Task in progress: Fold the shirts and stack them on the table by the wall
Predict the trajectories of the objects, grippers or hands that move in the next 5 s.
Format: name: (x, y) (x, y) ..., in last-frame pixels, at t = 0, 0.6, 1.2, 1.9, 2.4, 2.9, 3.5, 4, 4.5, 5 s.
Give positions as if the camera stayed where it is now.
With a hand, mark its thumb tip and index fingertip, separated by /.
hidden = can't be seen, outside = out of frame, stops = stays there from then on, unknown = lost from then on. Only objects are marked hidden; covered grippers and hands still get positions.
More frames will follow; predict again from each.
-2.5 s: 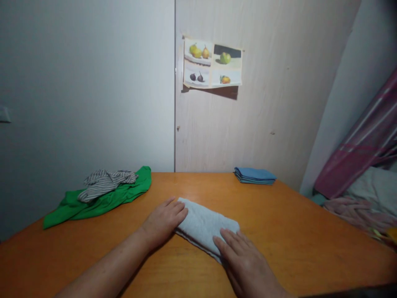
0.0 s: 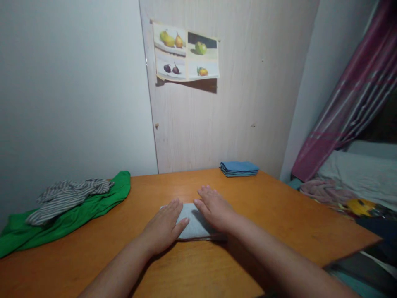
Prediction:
left hand: (188, 222)/(183, 206) (187, 227)/(177, 206) (176, 211)/(173, 203) (161, 217)/(158, 222) (165, 230)/(164, 231) (169, 200)/(174, 194) (182, 218)/(184, 207) (179, 218)/(181, 208) (190, 243)/(192, 218) (202, 246)/(201, 213)
right hand: (195, 202)/(198, 193) (196, 218)/(200, 203) (215, 211)/(215, 204) (173, 223)/(169, 211) (168, 239)/(170, 215) (170, 229)/(166, 212) (197, 213)/(200, 204) (212, 206)/(210, 200) (222, 240)/(215, 226) (222, 223)/(220, 224)

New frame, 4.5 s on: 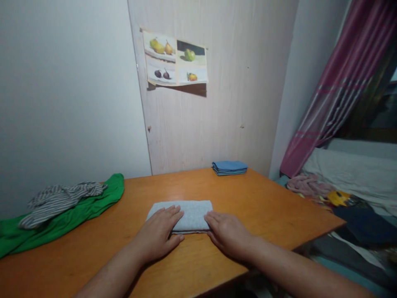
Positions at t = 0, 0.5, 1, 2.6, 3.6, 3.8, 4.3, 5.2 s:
light gray folded shirt: (185, 215) (186, 214) (199, 204) (219, 226) (221, 201) (222, 186) (226, 203) (221, 205)
left hand: (181, 237)/(184, 214) (192, 239)/(192, 210) (196, 200)/(203, 187) (201, 234)/(209, 219) (202, 199)/(203, 197) (202, 196)/(207, 190) (207, 185)/(207, 184) (225, 206)/(214, 195)
right hand: (211, 233)/(204, 221) (210, 217)/(208, 218) (216, 203)/(215, 181) (233, 174)/(234, 181) unknown

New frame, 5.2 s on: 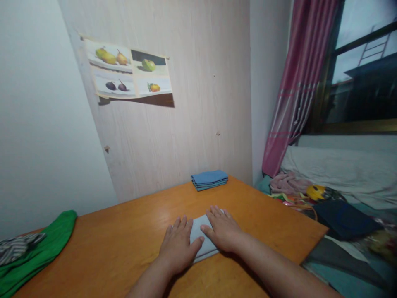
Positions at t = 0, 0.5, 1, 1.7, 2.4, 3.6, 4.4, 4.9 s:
light gray folded shirt: (200, 236) (201, 235) (204, 236) (208, 232) (204, 213) (212, 195) (211, 170) (211, 173)
left hand: (202, 239)/(192, 222) (203, 240)/(192, 222) (173, 224)/(172, 219) (197, 243)/(195, 243) (206, 193)/(205, 186) (193, 199)/(192, 199) (202, 171)/(199, 171) (199, 175)/(198, 176)
right hand: (202, 229)/(208, 213) (207, 230)/(212, 214) (231, 218)/(234, 224) (231, 232)/(235, 230) (239, 210)/(234, 212) (231, 187)/(231, 188) (225, 169)/(226, 167) (226, 172)/(227, 169)

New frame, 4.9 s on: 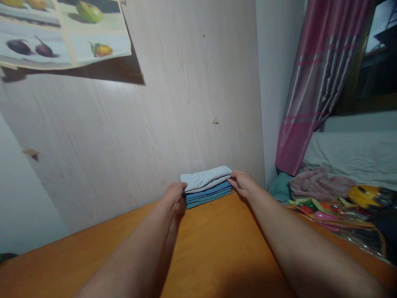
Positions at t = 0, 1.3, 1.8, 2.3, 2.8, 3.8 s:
left hand: (188, 182)/(187, 185) (195, 181)/(194, 177) (196, 183)/(196, 182) (211, 172)/(208, 170) (217, 177)/(212, 172) unknown
right hand: (229, 175)/(230, 171) (222, 172)/(219, 168) (223, 179)/(221, 174) (233, 172)/(231, 169) (227, 172)/(226, 166) (218, 180)/(215, 174)

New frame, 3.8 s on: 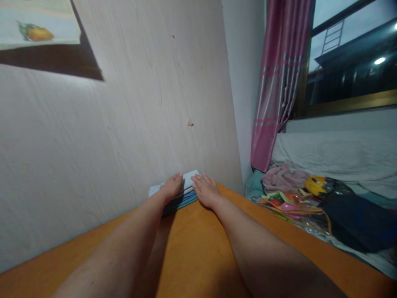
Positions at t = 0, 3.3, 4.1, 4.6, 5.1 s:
light gray folded shirt: (184, 181) (149, 209) stops
right hand: (193, 184)/(191, 178) outside outside outside outside

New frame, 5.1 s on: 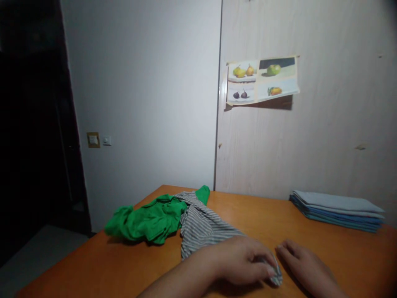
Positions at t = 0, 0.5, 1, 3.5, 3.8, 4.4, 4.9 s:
gray and white striped shirt: (205, 228) (209, 235) (245, 232) hidden (281, 250) (276, 245) (268, 249)
green shirt: (151, 219) (171, 210) (171, 210) (157, 217) (166, 213) stops
left hand: (274, 276)/(280, 279) (192, 202)/(187, 208) (192, 208)/(187, 214) (184, 199)/(179, 203) (213, 206)/(212, 207) (269, 252)/(265, 256) (256, 234)/(248, 243)
right hand: (278, 246)/(283, 259) (267, 262)/(259, 257) (344, 232)/(334, 231) unknown

